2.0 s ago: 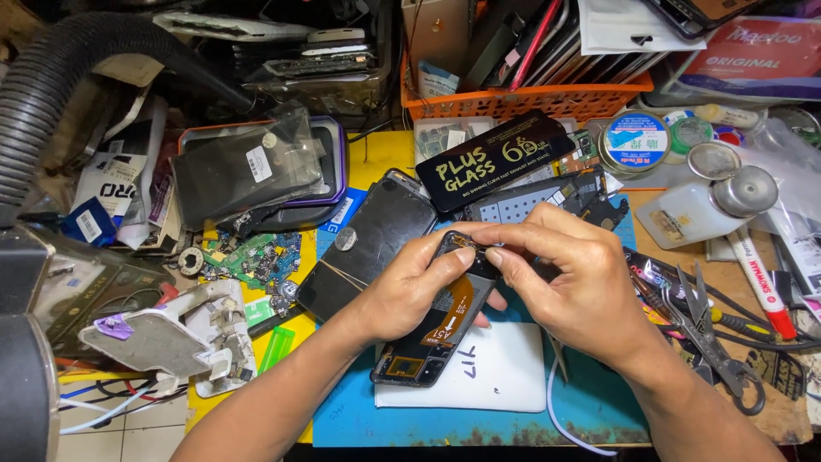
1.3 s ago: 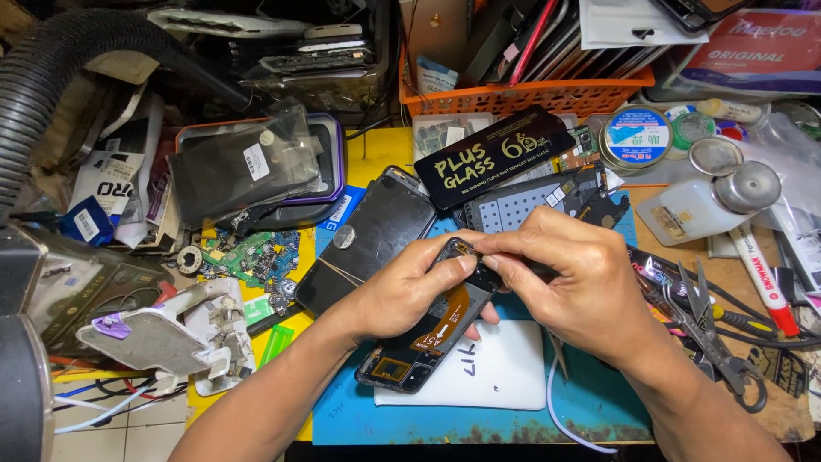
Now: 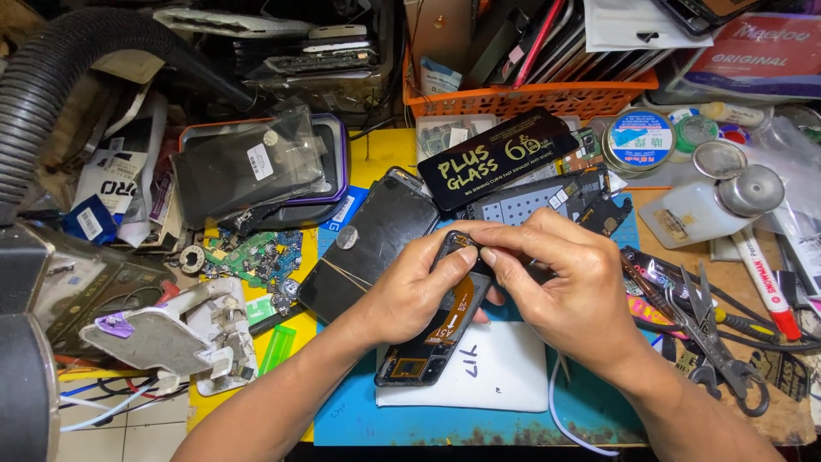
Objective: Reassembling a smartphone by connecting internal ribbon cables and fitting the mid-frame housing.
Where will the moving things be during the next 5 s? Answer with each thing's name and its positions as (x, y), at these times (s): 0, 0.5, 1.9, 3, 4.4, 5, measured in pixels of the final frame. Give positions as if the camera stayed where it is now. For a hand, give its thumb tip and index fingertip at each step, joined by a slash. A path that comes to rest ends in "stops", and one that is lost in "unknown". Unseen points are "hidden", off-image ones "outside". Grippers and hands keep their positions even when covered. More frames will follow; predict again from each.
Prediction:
opened smartphone with orange A51 ribbon cable and OG Plus screen film: (434, 312) (434, 311) (432, 300) (440, 290) stops
left hand: (473, 249)/(500, 235) (471, 248)/(502, 231) (438, 226)/(493, 205) (452, 241)/(485, 202) stops
right hand: (491, 249)/(477, 234) (489, 245)/(478, 234) (519, 228)/(525, 225) (499, 258)/(492, 227) (499, 252)/(488, 230) (499, 250)/(491, 228)

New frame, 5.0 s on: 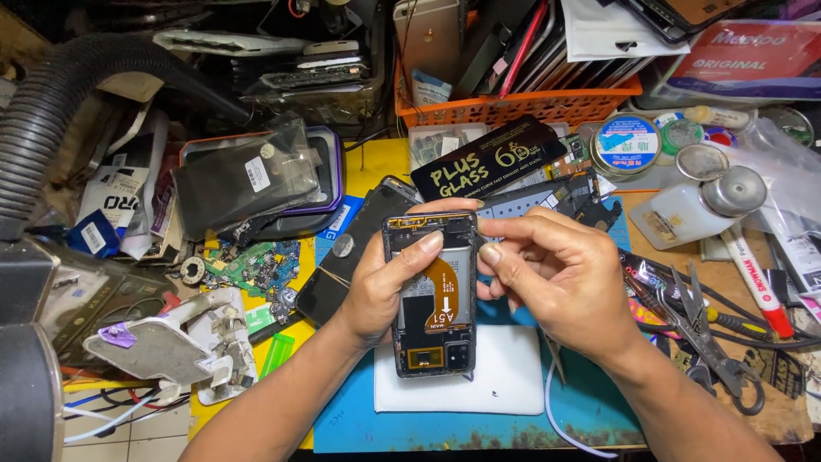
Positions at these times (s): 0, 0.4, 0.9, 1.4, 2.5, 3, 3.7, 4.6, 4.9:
opened smartphone with orange A51 ribbon cable and OG Plus screen film: (432, 294) (432, 295) (434, 294) (435, 294) (408, 263) (399, 255) (465, 232) (491, 289) (467, 249)
thin pry tool with blue-grey handle: hidden hidden hidden hidden hidden (458, 255) (580, 265) (599, 254) (574, 234)
left hand: (439, 240)/(473, 205) (440, 246)/(472, 211) (443, 243)/(470, 212) (446, 245)/(473, 212) (390, 197)/(418, 161) (368, 193)/(398, 153) (362, 194)/(425, 180) (496, 305)/(502, 324) (471, 256)/(484, 270)
right hand: (489, 252)/(481, 231) (488, 254)/(482, 237) (488, 254)/(478, 232) (486, 252)/(478, 234) (490, 241)/(491, 220) (473, 270)/(460, 254) (539, 207)/(513, 216) (579, 163)/(528, 193) (529, 202)/(510, 223)

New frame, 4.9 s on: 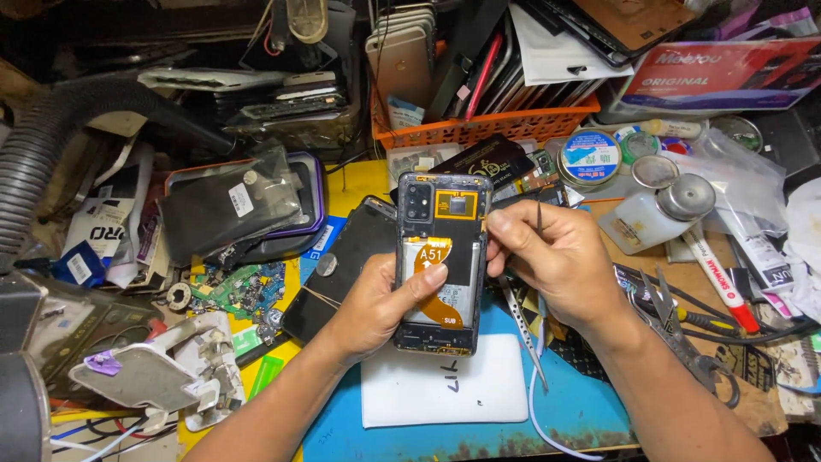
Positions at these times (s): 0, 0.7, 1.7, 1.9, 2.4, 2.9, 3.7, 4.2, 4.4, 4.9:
opened smartphone with orange A51 ribbon cable and OG Plus screen film: (441, 263) (435, 256) (432, 255) (427, 249) (421, 251) (432, 270) (414, 243) (412, 228) (420, 227) (441, 237)
thin pry tool with blue-grey handle: (540, 244) (536, 255) (540, 256) (539, 258) (531, 266) (525, 275) (542, 256) (553, 243) (558, 238) (567, 225)
left hand: (443, 269)/(458, 282) (436, 259)/(453, 272) (430, 251)/(452, 262) (427, 247)/(449, 255) (429, 252)/(443, 246) (433, 268)/(450, 248) (398, 243)/(430, 212) (441, 267)/(402, 191) (444, 274)/(382, 173) (453, 280)/(409, 185)
right hand: (496, 216)/(481, 236) (484, 244)/(475, 223) (488, 246)/(474, 217) (480, 246)/(472, 224) (474, 259)/(461, 244) (467, 268)/(461, 252) (422, 312)/(435, 231) (448, 298)/(444, 256) (505, 228)/(489, 187) (512, 202)/(506, 172)

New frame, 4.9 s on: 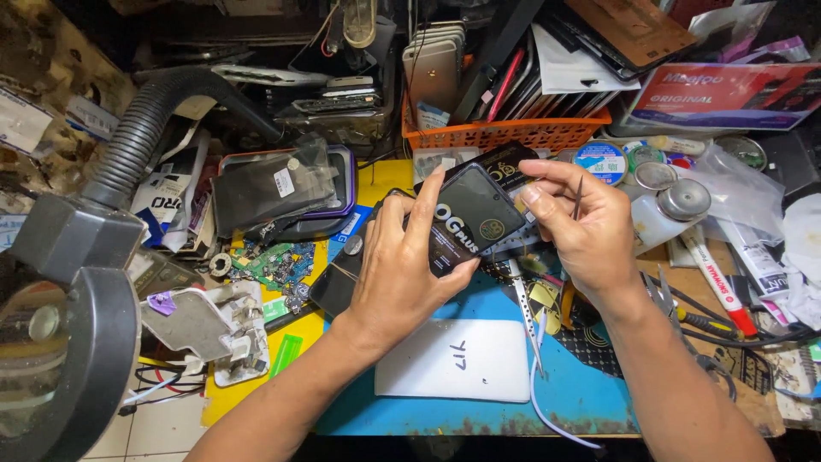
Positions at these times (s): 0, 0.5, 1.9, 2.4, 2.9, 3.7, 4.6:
opened smartphone with orange A51 ribbon cable and OG Plus screen film: (462, 221) (467, 235) (472, 343) stops
dark phone back cover with dotted grey-blue lining: (520, 235) (520, 235) (504, 231) (504, 215) (474, 207) (450, 205) (419, 183)
thin pry tool with blue-grey handle: (576, 216) (596, 183) hidden hidden hidden hidden (537, 245)
small SIM tray with white cards: hidden hidden hidden hidden (506, 231) (478, 228) (479, 226)
left hand: (469, 262)/(438, 170) (476, 272)/(451, 177) (482, 389)/(500, 303) (495, 352)/(487, 286) (488, 244)/(495, 241) (459, 237)/(467, 241) (432, 214)/(440, 217)
right hand: (527, 192)/(524, 167) (564, 170)/(542, 157) (513, 229)/(512, 195) (532, 195)/(528, 191) (517, 200)/(514, 187) (484, 234)/(487, 221) (492, 226)/(490, 220)

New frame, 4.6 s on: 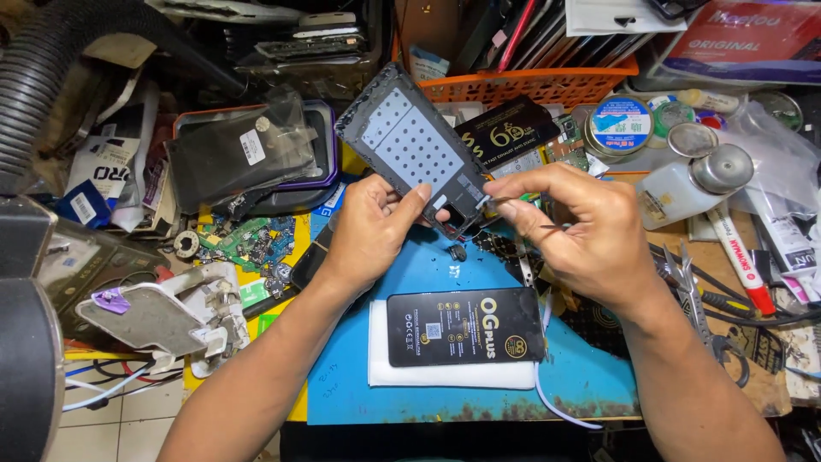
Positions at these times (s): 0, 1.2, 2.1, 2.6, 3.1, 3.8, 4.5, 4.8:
dark phone back cover with dotted grey-blue lining: (413, 150) (362, 124) (400, 142) (394, 164) (386, 199) (374, 183) (374, 176) (373, 174)
small SIM tray with white cards: (484, 201) (503, 188) hidden hidden hidden hidden hidden hidden
left hand: (429, 187)/(437, 189) (379, 165)/(389, 170) (411, 176)/(431, 176) (488, 197)/(510, 197) (436, 217)/(448, 189) (441, 201)/(469, 202) (443, 204)/(464, 191) (441, 202)/(459, 181)
right hand: (501, 203)/(499, 196) (498, 190)/(495, 180) (521, 184)/(507, 158) (524, 183)/(510, 166) (509, 184)/(497, 172) (505, 203)/(494, 169) (500, 193)/(485, 181) (498, 203)/(486, 178)

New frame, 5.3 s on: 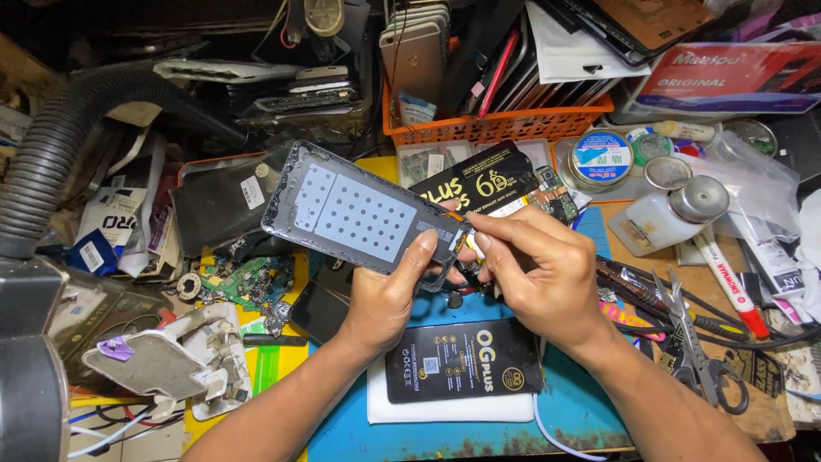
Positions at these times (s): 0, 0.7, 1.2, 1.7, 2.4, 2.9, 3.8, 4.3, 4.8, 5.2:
dark phone back cover with dotted grey-blue lining: (367, 216) (370, 230) (363, 236) (369, 237) (362, 218) (365, 233) (370, 233) (366, 221) (357, 215) (366, 235)
left hand: (432, 240)/(450, 225) (432, 237)/(451, 231) (432, 247)/(438, 225) (438, 246)/(448, 227) (421, 227)/(428, 213) (439, 251)/(454, 250) (430, 252)/(450, 260) (438, 236)/(442, 229) (425, 237)/(427, 224) (433, 256)/(445, 255)
right hand: (485, 232)/(469, 219) (481, 240)/(474, 213) (477, 242)/(465, 219) (479, 239)/(472, 219) (500, 226)/(488, 213) (483, 240)/(475, 219) (486, 237)/(475, 217) (479, 237)/(459, 233) (491, 238)/(479, 216) (485, 245)/(474, 223)

